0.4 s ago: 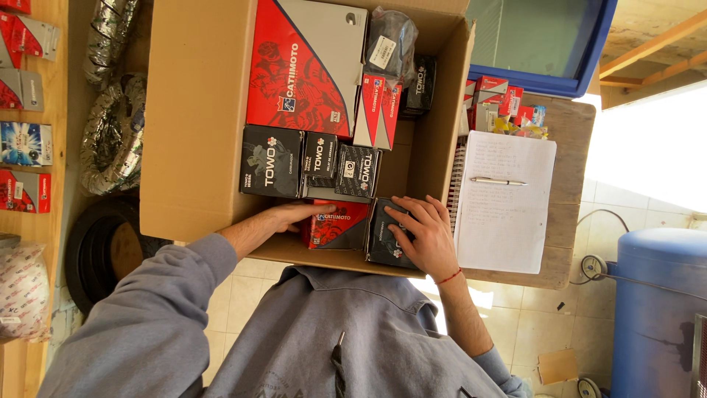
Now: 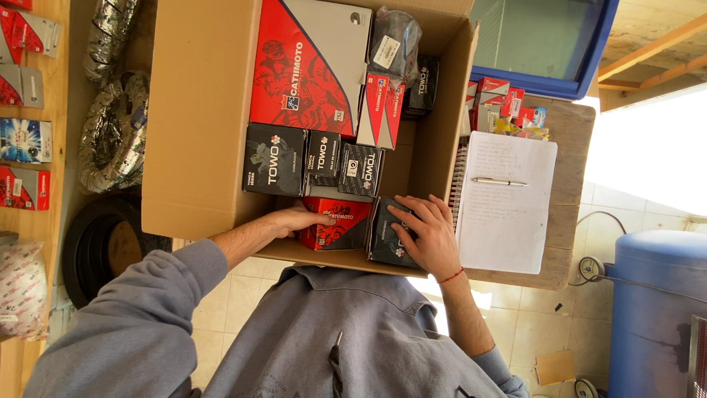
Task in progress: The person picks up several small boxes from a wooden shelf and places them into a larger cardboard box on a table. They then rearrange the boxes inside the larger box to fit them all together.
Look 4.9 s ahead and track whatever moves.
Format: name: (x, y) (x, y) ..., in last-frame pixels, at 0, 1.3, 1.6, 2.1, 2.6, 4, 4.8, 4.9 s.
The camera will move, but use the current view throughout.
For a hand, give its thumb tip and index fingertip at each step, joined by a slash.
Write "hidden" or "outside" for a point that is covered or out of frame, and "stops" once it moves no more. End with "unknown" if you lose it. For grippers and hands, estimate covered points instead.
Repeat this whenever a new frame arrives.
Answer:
small red and grey Catimoto box: (337, 224) (326, 227) (341, 234) (342, 229) (322, 227) (293, 237) (300, 237) (299, 237)
left hand: (339, 224)/(309, 210) (310, 224)/(297, 206) (327, 236)/(315, 205) (287, 202)/(286, 172) (255, 200)/(267, 179) (280, 269)/(299, 202) (278, 266)/(301, 221) (278, 266)/(301, 224)
right hand: (393, 223)/(387, 208) (371, 238)/(373, 196) (369, 233)/(380, 186) (365, 238)/(385, 181) (342, 245)/(371, 181) (308, 259)/(294, 205) (300, 235)/(335, 217) (289, 230)/(329, 217)

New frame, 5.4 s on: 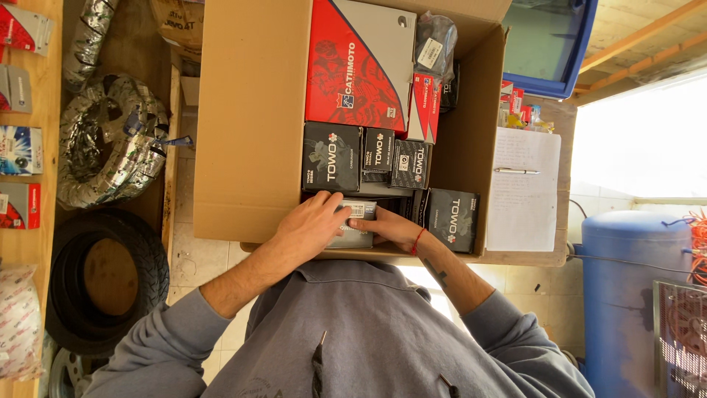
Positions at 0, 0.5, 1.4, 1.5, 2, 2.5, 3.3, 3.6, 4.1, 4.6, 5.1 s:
small red and grey Catimoto box: (349, 223) (337, 219) (332, 221) stops
left hand: (342, 235)/(346, 211) (342, 227)/(333, 210) (337, 187)/(341, 185) (338, 186)/(342, 183) (333, 186)/(337, 184) (343, 193)/(348, 191) (373, 204)/(379, 202) (376, 204)/(380, 203) (300, 217)/(306, 202) (293, 220)/(289, 200) (266, 245)/(272, 228)
right hand: (343, 219)/(353, 211) (327, 226)/(346, 207) (327, 227)/(353, 221) (327, 226)/(355, 223) (330, 231)/(357, 226) (334, 227)/(355, 225) (471, 213)/(470, 199) (436, 223)/(441, 197) (438, 220)/(439, 202) (417, 230)/(414, 219) (325, 256)/(315, 248)

